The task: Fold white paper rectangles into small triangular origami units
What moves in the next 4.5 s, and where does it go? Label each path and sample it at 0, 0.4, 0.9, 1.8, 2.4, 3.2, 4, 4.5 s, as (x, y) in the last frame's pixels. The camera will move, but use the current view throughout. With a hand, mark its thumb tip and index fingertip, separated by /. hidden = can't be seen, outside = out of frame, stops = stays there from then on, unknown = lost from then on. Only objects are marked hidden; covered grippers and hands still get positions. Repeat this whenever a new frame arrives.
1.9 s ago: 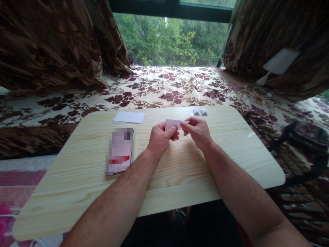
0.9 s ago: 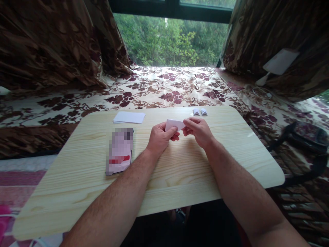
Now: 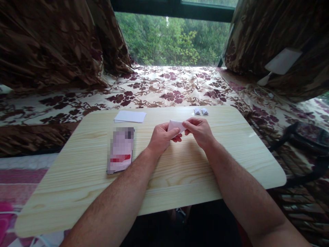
white paper being folded: (177, 126) (178, 129) (182, 133) (184, 135) (182, 134) (180, 137) (176, 132) (177, 128)
left hand: (181, 128)/(181, 130) (182, 132)/(182, 134) (184, 137)/(183, 139) (184, 140)/(184, 142) (183, 137)/(184, 139) (179, 129)/(177, 132) (171, 123)/(170, 128) (173, 123)/(170, 124)
right hand: (183, 122)/(183, 127) (181, 126)/(182, 129) (182, 128)/(184, 131) (182, 127)/(183, 129) (181, 129)/(183, 131) (179, 132)/(182, 135) (187, 130)/(189, 132) (182, 123)/(185, 126)

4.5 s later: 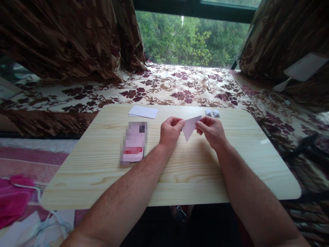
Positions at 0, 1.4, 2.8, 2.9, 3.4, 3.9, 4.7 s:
left hand: (186, 121)/(183, 122) (191, 125)/(189, 127) (193, 127)/(191, 129) stops

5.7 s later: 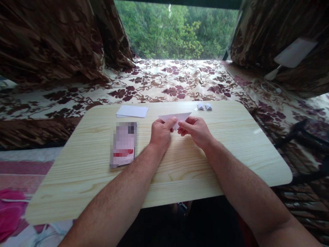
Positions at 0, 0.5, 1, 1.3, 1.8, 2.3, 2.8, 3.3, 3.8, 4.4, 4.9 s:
left hand: (177, 119)/(175, 122) (176, 118)/(174, 123) (176, 116)/(172, 123) (175, 116)/(172, 122) (175, 117)/(172, 123) (176, 118)/(172, 123) (176, 117)/(174, 122) (175, 117)/(173, 123) (175, 117)/(174, 122) (183, 121)/(182, 123) (184, 122)/(182, 125)
right hand: (178, 122)/(180, 127) (175, 123)/(178, 127) (173, 126)/(178, 130) (173, 126)/(177, 131) (174, 126)/(178, 131) (174, 127)/(177, 131) (174, 127)/(177, 132) (174, 128)/(177, 132) (175, 129)/(177, 132) (184, 120)/(184, 118) (184, 122)/(183, 120)

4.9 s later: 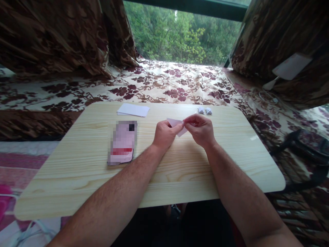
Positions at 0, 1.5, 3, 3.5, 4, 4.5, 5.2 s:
white paper being folded: (179, 126) (180, 122) (178, 122) (184, 122) (180, 131) (179, 140) (177, 136)
left hand: (185, 124)/(183, 127) (181, 121)/(179, 124) (179, 120)/(178, 123) (181, 123)/(179, 128) (183, 125)/(179, 129) (182, 124)/(179, 128) (177, 121)/(175, 125)
right hand: (185, 124)/(184, 122) (184, 120)/(188, 125) (184, 119)/(184, 126) (188, 118)/(188, 124) (183, 124)/(185, 129) (179, 128)/(184, 133) (183, 131)/(183, 132)

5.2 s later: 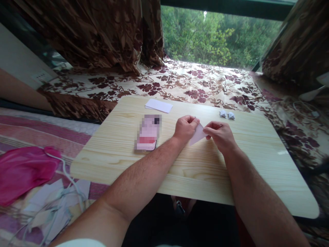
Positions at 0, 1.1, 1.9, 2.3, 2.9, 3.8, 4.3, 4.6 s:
white paper being folded: (198, 134) (196, 127) (193, 124) (194, 126) (196, 126) (196, 125) (201, 128) (202, 127)
left hand: (200, 120)/(197, 124) (209, 125)/(205, 124) (205, 125)/(202, 123) (204, 123)/(200, 122) (186, 110)/(183, 112) (204, 120)/(201, 121) stops
right hand: (205, 130)/(205, 132) (206, 126)/(206, 128) (204, 127)/(203, 128) (205, 127)/(204, 129) (207, 127)/(206, 128) (204, 124)/(207, 127) (208, 122)/(209, 123) (207, 122)/(208, 125)

